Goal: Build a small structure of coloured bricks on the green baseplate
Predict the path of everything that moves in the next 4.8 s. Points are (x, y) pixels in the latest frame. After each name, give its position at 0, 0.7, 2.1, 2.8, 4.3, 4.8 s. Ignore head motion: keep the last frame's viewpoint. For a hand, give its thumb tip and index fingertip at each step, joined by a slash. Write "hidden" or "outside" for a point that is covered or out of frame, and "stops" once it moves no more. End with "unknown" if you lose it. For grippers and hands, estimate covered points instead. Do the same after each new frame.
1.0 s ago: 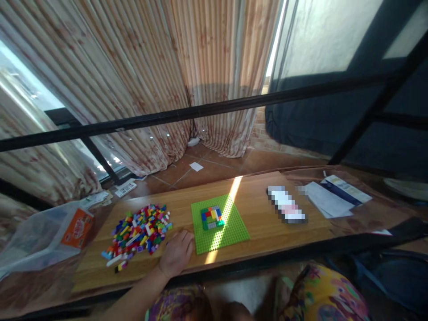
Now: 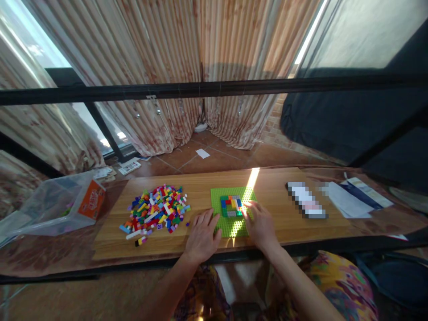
right hand: (243, 211)/(243, 205) (213, 197)/(221, 185) (245, 196)/(242, 189) (243, 208)/(238, 198) (239, 209)/(233, 209) (238, 209)/(233, 211)

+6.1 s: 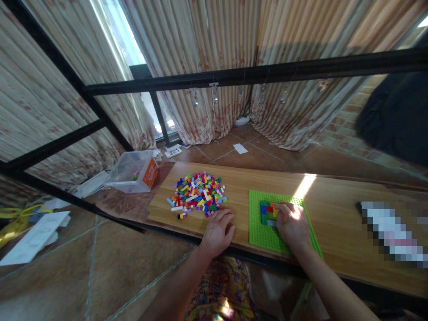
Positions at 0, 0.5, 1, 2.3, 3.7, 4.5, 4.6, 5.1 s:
small black brick: (179, 217) (179, 217) (180, 214) hidden (261, 210) stops
left hand: (232, 227)/(236, 218) (200, 217)/(202, 211) (184, 215)/(181, 207) (190, 175)/(188, 175) (269, 211)/(271, 207) (268, 210)/(269, 207) stops

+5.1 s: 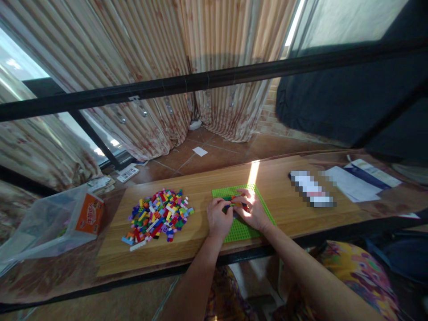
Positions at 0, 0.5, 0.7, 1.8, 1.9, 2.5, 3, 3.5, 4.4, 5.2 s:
right hand: (236, 208)/(233, 203) (236, 207)/(233, 204) (236, 207)/(232, 205) (240, 205)/(235, 202) (239, 205)/(235, 202) (243, 201)/(238, 199) (238, 203)/(236, 199) (237, 204)/(236, 200) (239, 203)/(235, 193) (238, 204)/(233, 193)

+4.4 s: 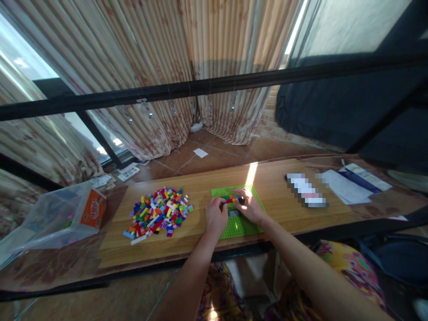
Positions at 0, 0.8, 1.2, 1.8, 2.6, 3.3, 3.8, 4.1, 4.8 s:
long white brick: (138, 240) (138, 240) (138, 240) (138, 240) (140, 241) (142, 242) (220, 233) (233, 218) (232, 208)
left hand: (225, 205)/(227, 204) (232, 211)/(232, 208) (231, 211)/(232, 208) (233, 214)/(231, 205) (144, 251)/(142, 240) (135, 249)/(136, 249) (212, 235)/(215, 238) (225, 217)/(229, 220) (224, 213)/(228, 208)
right hand: (236, 202)/(233, 192) (236, 203)/(231, 193) (240, 198)/(235, 192) (250, 217)/(246, 213) (230, 247)/(227, 241) (231, 254)/(228, 249) (231, 243)/(224, 232) (240, 220)/(235, 217) (239, 207)/(236, 207)

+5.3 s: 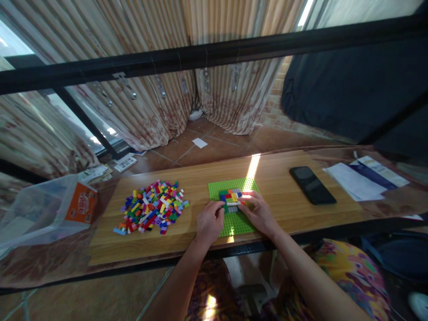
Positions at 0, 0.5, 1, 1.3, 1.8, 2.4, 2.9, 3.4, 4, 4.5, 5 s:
long white brick: (233, 204) (232, 198) (182, 218) (182, 218) (182, 217) (182, 217) (182, 217) (182, 217) (182, 217) (182, 217) hidden
small yellow brick: hidden hidden hidden hidden (200, 224) (231, 201) (230, 200) (201, 212) (185, 207) (179, 207) hidden
left hand: (222, 210)/(225, 205) (214, 212)/(219, 206) (158, 214)/(157, 207) (165, 211)/(165, 208) (195, 222)/(201, 222) (217, 209)/(221, 206) (217, 210)/(221, 207) (194, 230)/(199, 224) (159, 237)/(162, 229) (163, 230)/(165, 223) (171, 221)/(173, 210)
right hand: (240, 205)/(238, 201) (240, 204)/(239, 201) (188, 221)/(189, 222) (190, 222)/(190, 222) (204, 230)/(197, 221) (237, 202)/(235, 203) (236, 201)/(234, 202) (206, 211)/(205, 213) (185, 209)/(181, 206) (183, 208)/(180, 205) (180, 215)/(179, 207)

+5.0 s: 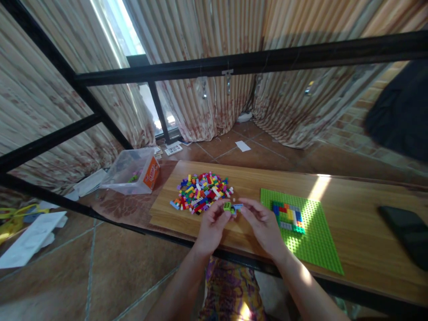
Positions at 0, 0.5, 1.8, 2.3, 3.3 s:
light blue brick: (238, 207) (239, 210) (245, 216) (248, 215) (229, 203)
lime green brick: (228, 208) (230, 210) (238, 215) (242, 213) (215, 208)
left hand: (231, 211)/(230, 202) (233, 214)/(233, 208) (239, 210)/(243, 211) (241, 211)/(246, 212) (213, 203)/(222, 207)
right hand: (241, 210)/(238, 202) (241, 211)/(235, 210) (242, 221)/(239, 212) (248, 218)/(244, 212) (232, 208)/(229, 198)

